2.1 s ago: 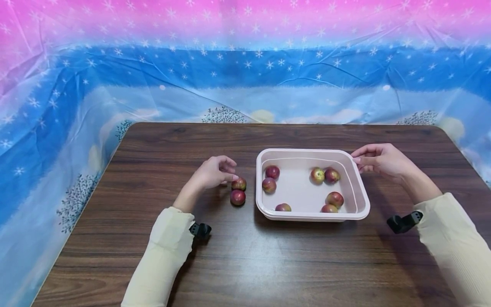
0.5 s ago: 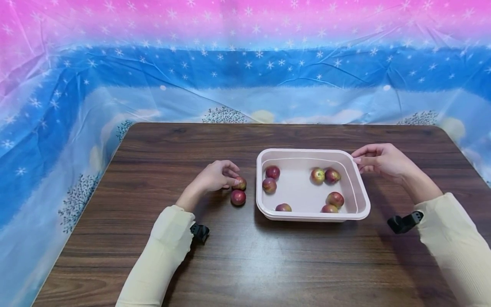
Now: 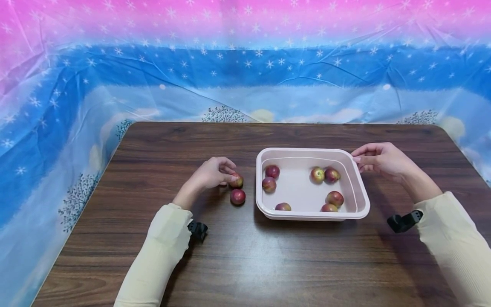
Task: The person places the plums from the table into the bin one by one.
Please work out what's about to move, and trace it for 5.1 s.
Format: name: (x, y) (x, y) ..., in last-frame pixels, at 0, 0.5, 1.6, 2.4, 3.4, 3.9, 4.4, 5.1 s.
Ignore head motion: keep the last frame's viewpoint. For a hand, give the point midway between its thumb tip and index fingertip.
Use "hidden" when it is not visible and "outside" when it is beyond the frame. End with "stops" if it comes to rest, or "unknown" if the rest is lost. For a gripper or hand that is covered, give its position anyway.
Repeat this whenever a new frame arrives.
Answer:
red-yellow plum: (236, 181) (233, 176) (237, 153) (251, 148) (277, 156) (300, 207) stops
left hand: (232, 172) (229, 167) (233, 146) (245, 141) (269, 149) (266, 146) (255, 149) (241, 167)

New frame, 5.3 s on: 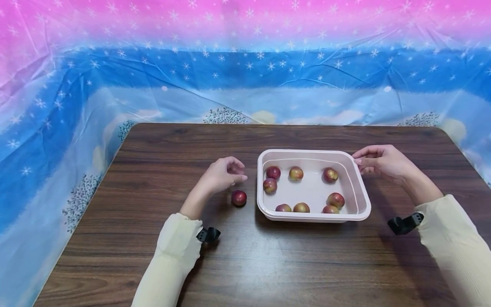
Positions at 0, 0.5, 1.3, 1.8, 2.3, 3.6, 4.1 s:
dark red plum: (239, 199) (239, 199) (239, 200) (239, 200) (240, 201) (234, 177) (238, 165)
left hand: (240, 172) (240, 181) (237, 190) (237, 191) (238, 192) (232, 170) (236, 158)

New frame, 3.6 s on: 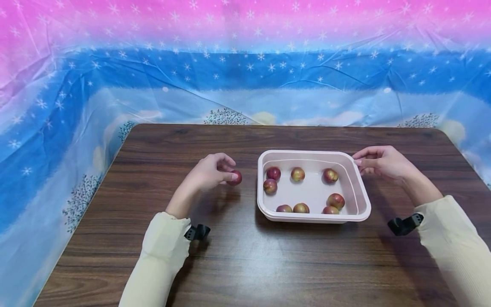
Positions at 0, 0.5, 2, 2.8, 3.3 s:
dark red plum: (235, 177) (238, 166) (274, 161) (319, 199) (319, 199)
left hand: (232, 171) (237, 159) (270, 155) (264, 154) (253, 155)

